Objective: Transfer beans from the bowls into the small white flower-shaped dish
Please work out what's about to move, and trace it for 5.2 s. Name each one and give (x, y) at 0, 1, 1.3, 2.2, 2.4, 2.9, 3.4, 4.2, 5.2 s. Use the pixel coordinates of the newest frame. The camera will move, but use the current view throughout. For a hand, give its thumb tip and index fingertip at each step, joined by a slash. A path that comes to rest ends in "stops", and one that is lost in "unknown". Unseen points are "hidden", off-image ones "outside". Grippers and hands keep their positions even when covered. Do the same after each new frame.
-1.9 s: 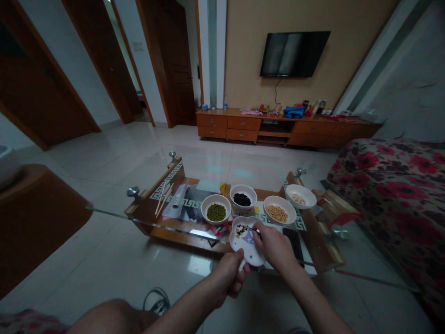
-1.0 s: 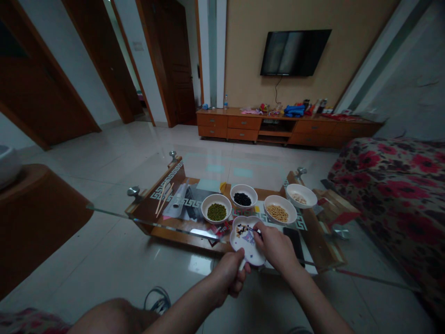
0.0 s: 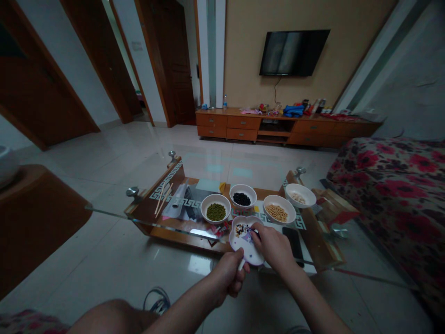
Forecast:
purple tweezers: (254, 231) (254, 231) (253, 231) (280, 213) (280, 215) (254, 231) (253, 232) (253, 232) (256, 222)
right hand: (253, 232)/(253, 231) (254, 231)/(253, 230) (253, 232)/(252, 230) (277, 216)/(278, 213) (278, 217)/(280, 215) (254, 233)/(253, 231) (254, 234)/(253, 232) (253, 233)/(252, 232) (254, 223)/(250, 219)

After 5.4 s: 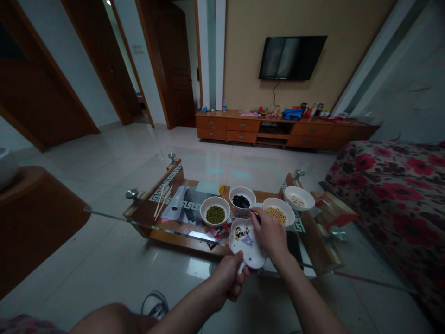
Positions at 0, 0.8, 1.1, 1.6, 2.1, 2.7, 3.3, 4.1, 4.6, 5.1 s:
purple tweezers: (253, 212) (258, 232) (258, 232) (258, 234) (258, 233) (286, 218) (258, 232) stops
right hand: (253, 214)/(251, 211) (258, 233)/(259, 232) (258, 234)/(259, 232) (258, 235)/(259, 233) (257, 234)/(258, 232) (283, 220)/(287, 219) (258, 233)/(259, 233) (255, 234)/(256, 233) stops

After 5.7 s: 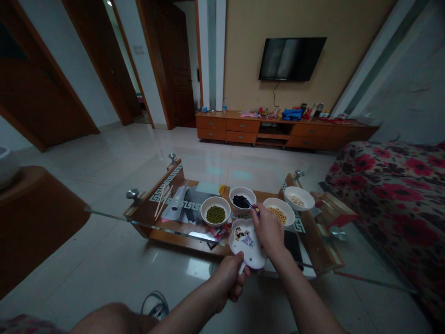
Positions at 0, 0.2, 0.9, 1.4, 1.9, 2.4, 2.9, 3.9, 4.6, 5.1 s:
purple tweezers: (253, 208) (256, 215) (252, 233) (250, 233) (251, 233) (273, 216) (262, 224) (258, 234) (256, 227) (256, 227)
right hand: (253, 210)/(253, 207) (255, 216)/(255, 214) (252, 234)/(252, 233) (251, 235)/(251, 234) (250, 234)/(250, 233) (272, 218)/(273, 216) (262, 226)/(263, 225) (257, 234)/(257, 233) (256, 229)/(253, 227) (256, 229)/(253, 226)

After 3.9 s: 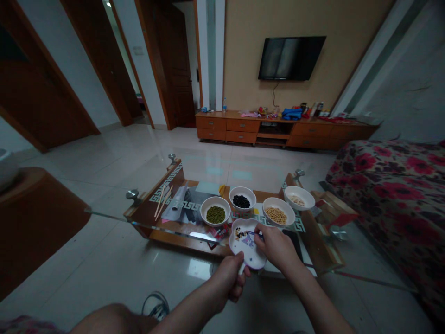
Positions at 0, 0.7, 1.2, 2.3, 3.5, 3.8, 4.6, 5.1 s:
purple tweezers: (258, 234) (256, 227) (256, 227) (269, 219) (250, 233) (250, 233) (251, 231) (254, 211)
right hand: (257, 234)/(257, 233) (256, 229)/(253, 227) (256, 229)/(253, 226) (268, 221)/(269, 219) (251, 235)/(251, 235) (251, 235)/(250, 234) (250, 232)/(249, 232) (254, 214)/(252, 211)

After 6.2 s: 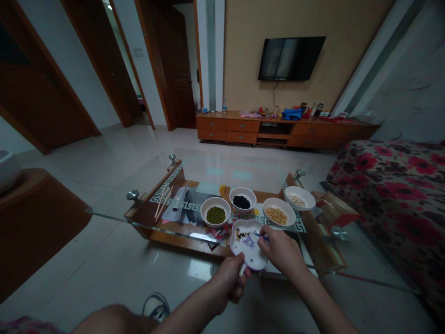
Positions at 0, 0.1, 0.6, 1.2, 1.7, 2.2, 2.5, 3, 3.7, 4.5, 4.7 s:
white flower-shaped dish with handle: (251, 244) (251, 244) (251, 244) (251, 243) (249, 236) (251, 234) (252, 235) (250, 233) stops
purple tweezers: (261, 236) (261, 236) (260, 236) (261, 233) (288, 214) (283, 216) (274, 220) (270, 227) (264, 236) (269, 226) (269, 225)
left hand: (239, 253)/(248, 274) (240, 253)/(248, 273) (239, 253)/(247, 273) (239, 251)/(246, 271) (237, 244)/(246, 262) (239, 238)/(243, 256) (241, 240)/(243, 255) (239, 239)/(242, 252) unknown
right hand: (262, 237)/(262, 236) (262, 238)/(262, 237) (260, 238)/(260, 235) (260, 235)/(260, 234) (289, 216)/(289, 215) (287, 218)/(285, 217) (278, 223)/(276, 220) (274, 238)/(268, 233) (269, 241)/(265, 237) (270, 230)/(267, 228) (270, 229)/(267, 227)

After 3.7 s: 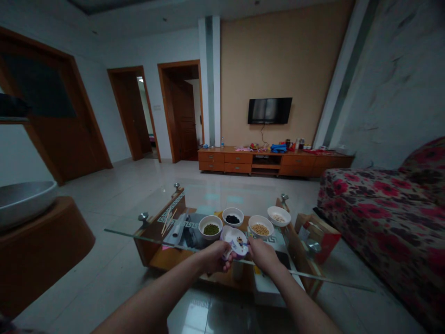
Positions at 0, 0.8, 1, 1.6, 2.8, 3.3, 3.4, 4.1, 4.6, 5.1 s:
purple tweezers: (247, 244) (250, 235) (250, 234) (250, 239) (249, 242) (249, 241) (249, 241) (264, 226) (251, 240) (251, 240)
right hand: (250, 246)/(249, 246) (251, 238)/(250, 237) (251, 237)/(250, 237) (250, 241)/(251, 241) (250, 244)/(251, 245) (250, 243)/(251, 245) (249, 241)/(250, 242) (263, 227)/(265, 227) (251, 241)/(251, 242) (251, 243)/(251, 243)

